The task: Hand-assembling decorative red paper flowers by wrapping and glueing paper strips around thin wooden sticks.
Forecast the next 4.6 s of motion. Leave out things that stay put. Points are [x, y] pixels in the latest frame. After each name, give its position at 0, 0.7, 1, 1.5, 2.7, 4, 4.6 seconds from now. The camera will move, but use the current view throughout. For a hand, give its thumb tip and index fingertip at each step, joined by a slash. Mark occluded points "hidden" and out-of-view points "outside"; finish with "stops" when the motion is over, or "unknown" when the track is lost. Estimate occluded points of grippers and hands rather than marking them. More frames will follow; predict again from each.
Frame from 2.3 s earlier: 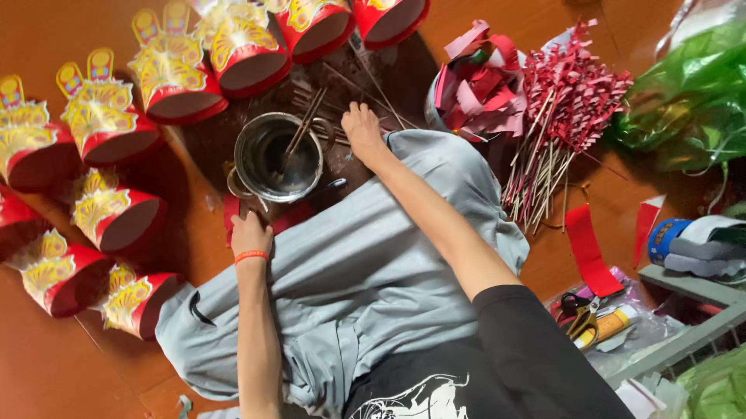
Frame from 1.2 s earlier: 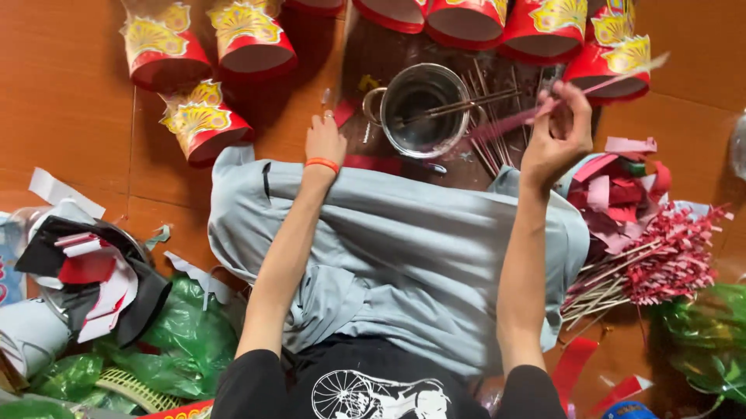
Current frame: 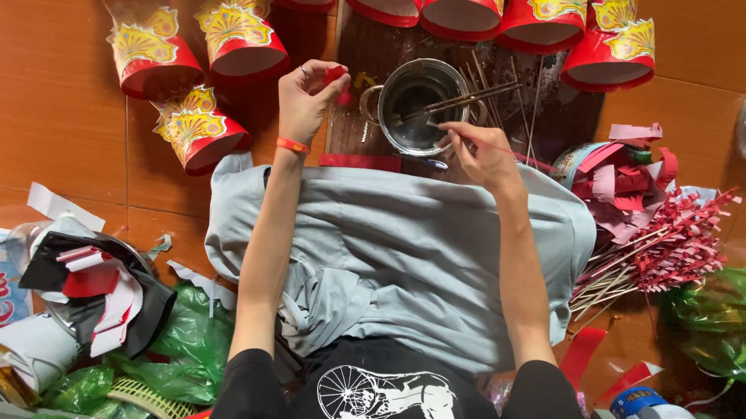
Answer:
thin red-sided wooden stick: [484, 144] [471, 153] [481, 145] [470, 151] [435, 149] [380, 163] [478, 118]
fringed red paper strip: [336, 78] [426, 107] [418, 128] [420, 124] [431, 138] [382, 122] [412, 133]
left hand: [344, 79]/[342, 72] [406, 160]/[402, 150] [419, 177]/[424, 170] [408, 167]/[415, 158] [399, 143]/[410, 146] [370, 117]/[378, 118] [401, 133]/[406, 133]
right hand: [450, 133]/[440, 128] [446, 105]/[440, 96] [465, 111]/[466, 87] [440, 123]/[455, 96] [408, 158]/[418, 111] [430, 152]/[417, 129] [474, 123]/[458, 112]

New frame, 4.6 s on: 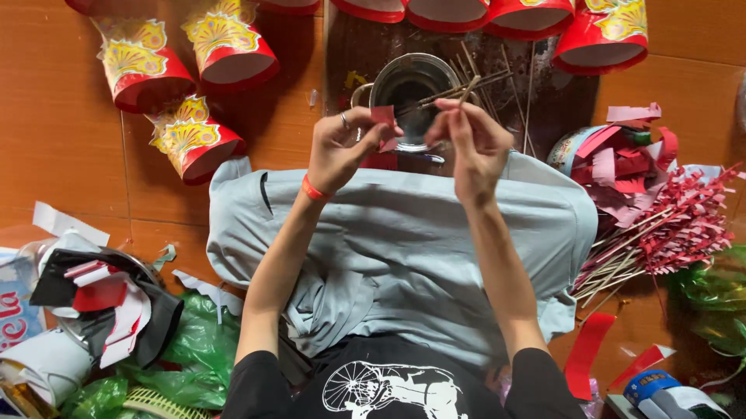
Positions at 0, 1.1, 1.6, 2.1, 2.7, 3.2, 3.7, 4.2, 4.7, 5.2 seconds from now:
thin red-sided wooden stick: [459, 107] [413, 142] [407, 145] [406, 147] [404, 150] [406, 149] [408, 148] [409, 151] [414, 155] [417, 157]
left hand: [385, 128]/[390, 127] [379, 135]/[382, 115] [371, 122]/[382, 120] [371, 126]/[381, 120] [373, 129]/[380, 125] [373, 127]/[380, 123] [372, 130]/[379, 121] [376, 126]/[383, 121] [385, 139]/[381, 131] [387, 137]/[383, 120]
right hand: [455, 112]/[439, 102] [409, 148]/[397, 113] [404, 152]/[399, 106] [400, 149]/[387, 117] [400, 152]/[385, 123] [405, 147]/[390, 120] [400, 149]/[387, 121] [396, 143]/[398, 124] [400, 138]/[402, 125] [401, 137]/[406, 123]

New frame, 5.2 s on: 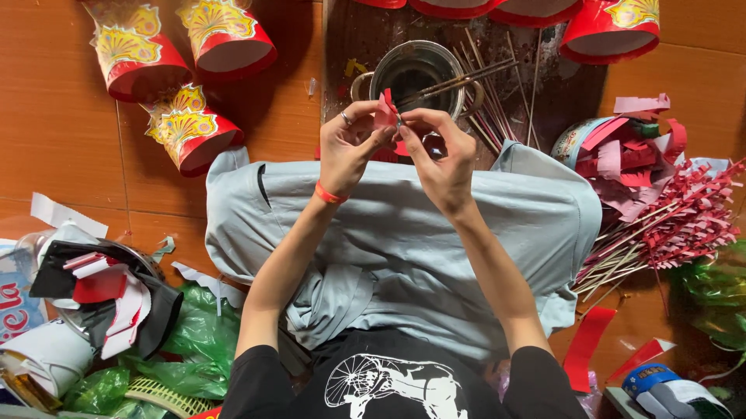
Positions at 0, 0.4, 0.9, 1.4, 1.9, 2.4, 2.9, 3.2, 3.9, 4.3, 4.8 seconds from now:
thin red-sided wooden stick: [420, 149] [439, 171] [440, 172] [409, 171] [418, 160] [425, 158] [422, 152] [421, 148] [418, 141] [413, 137] [400, 133]
fringed red paper strip: [386, 113] [386, 115] [381, 119] [362, 108] [364, 99] [373, 95] [375, 105] [378, 103] [375, 107] [375, 105] [350, 103]
left hand: [389, 128]/[385, 110] [389, 129]/[390, 118] [387, 126]/[388, 122] [370, 117]/[370, 114] [368, 114]/[372, 108] [373, 119]/[376, 107] [379, 125]/[377, 116] [387, 133]/[381, 118] [388, 130]/[386, 114] [387, 126]/[384, 116] [365, 110]/[365, 102]
right hand: [403, 129]/[409, 114] [402, 132]/[418, 118] [399, 135]/[420, 93] [400, 160]/[380, 160] [408, 149]/[389, 149] [417, 144]/[395, 145] [418, 143]/[398, 137] [412, 142]/[403, 130] [415, 135]/[405, 116] [406, 134]/[415, 101] [419, 141]/[396, 127]

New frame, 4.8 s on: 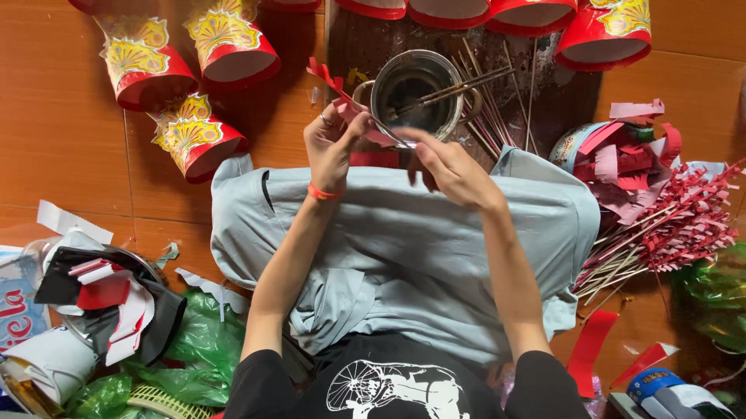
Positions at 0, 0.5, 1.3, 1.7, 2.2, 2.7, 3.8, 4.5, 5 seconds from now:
thin red-sided wooden stick: [399, 140] [403, 122] [400, 121] [399, 122] [402, 125] [406, 127] [389, 116] [376, 111] [368, 108]
fringed red paper strip: [350, 111] [354, 93] [357, 102] [355, 104] [357, 105] [355, 107] [339, 87] [322, 80] [308, 76]
left hand: [364, 117]/[364, 109] [368, 120]/[366, 118] [377, 121]/[376, 120] [379, 125]/[379, 122] [380, 125]/[379, 121] [380, 122]/[381, 111] [367, 115]/[369, 111] [363, 110]/[367, 109] [358, 107]/[360, 97]
right hand: [417, 147]/[395, 134] [422, 141]/[408, 126] [422, 134]/[411, 133] [420, 137]/[414, 134] [415, 138]/[416, 129] [414, 136]/[420, 126] [423, 140]/[419, 139] [420, 136]/[418, 128] [409, 141]/[409, 122]

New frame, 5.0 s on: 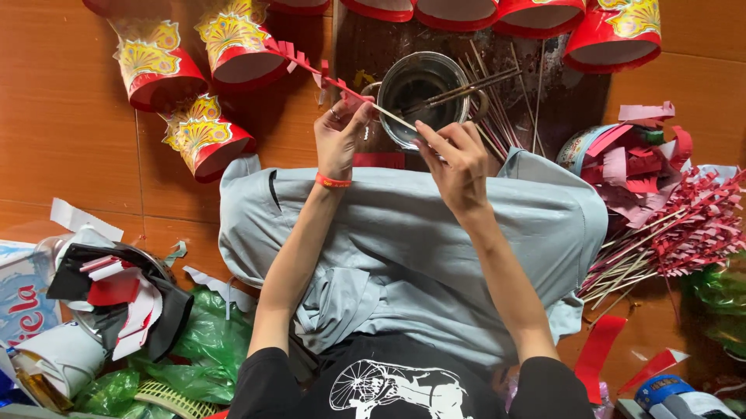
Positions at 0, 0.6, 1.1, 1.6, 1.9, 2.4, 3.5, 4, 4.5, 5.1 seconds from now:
thin red-sided wooden stick: [378, 108] [380, 108] [381, 110] [384, 109] [387, 111] [390, 115] [351, 95] [344, 98] [345, 95] [364, 102]
fringed red paper strip: [319, 76] [322, 67] [328, 80] [329, 84] [330, 84] [333, 95] [288, 96] [284, 96] [286, 94] [301, 92]
left hand: [368, 107]/[370, 98] [371, 109]/[376, 103] [376, 112]/[381, 108] [377, 113]/[382, 108] [379, 114]/[383, 105] [376, 114]/[386, 115] [324, 91]/[338, 94] [329, 94]/[340, 97] [332, 92]/[345, 96] [350, 99]/[361, 103]
right hand: [418, 142]/[419, 122] [423, 137]/[425, 132] [429, 133]/[432, 128] [428, 132]/[432, 127] [427, 133]/[434, 129] [434, 130]/[439, 124] [401, 129]/[405, 128] [398, 123]/[406, 126] [404, 124]/[399, 121] [386, 137]/[359, 107]

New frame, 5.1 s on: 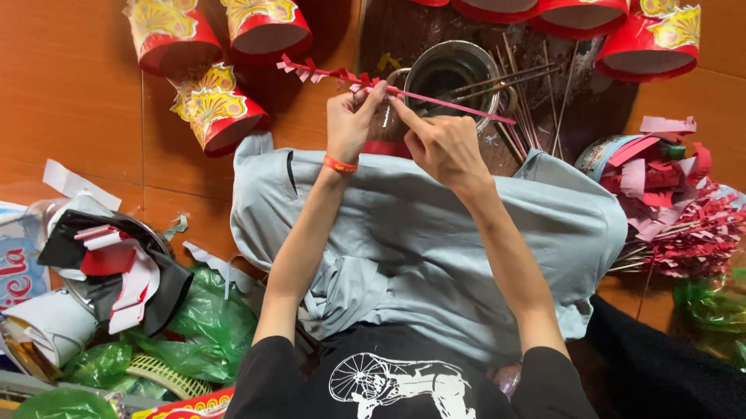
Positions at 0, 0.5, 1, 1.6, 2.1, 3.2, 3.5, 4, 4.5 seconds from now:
thin red-sided wooden stick: [396, 92] [390, 92] [384, 85] [382, 85] [375, 81] [731, 198] hidden hidden hidden
fringed red paper strip: [332, 76] [333, 69] [333, 48] [330, 47] [324, 50] outside hidden hidden hidden
thin red-sided wooden stick: hidden hidden hidden hidden hidden hidden hidden [546, 93] [607, 66]
left hand: [379, 87]/[389, 92] [382, 90]/[392, 93] [368, 83]/[388, 85] [379, 91]/[385, 86] [373, 89]/[378, 81] [400, 106]/[408, 98] [395, 105]/[400, 97] [390, 106]/[396, 100] [387, 104]/[391, 99]
right hand: [414, 131]/[392, 97] [452, 105]/[458, 71] [432, 117]/[439, 88] [425, 117]/[434, 96] [431, 115]/[433, 96] [676, 198]/[695, 180] [528, 107]/[537, 102] [529, 114]/[542, 101] [599, 88]/[602, 72]

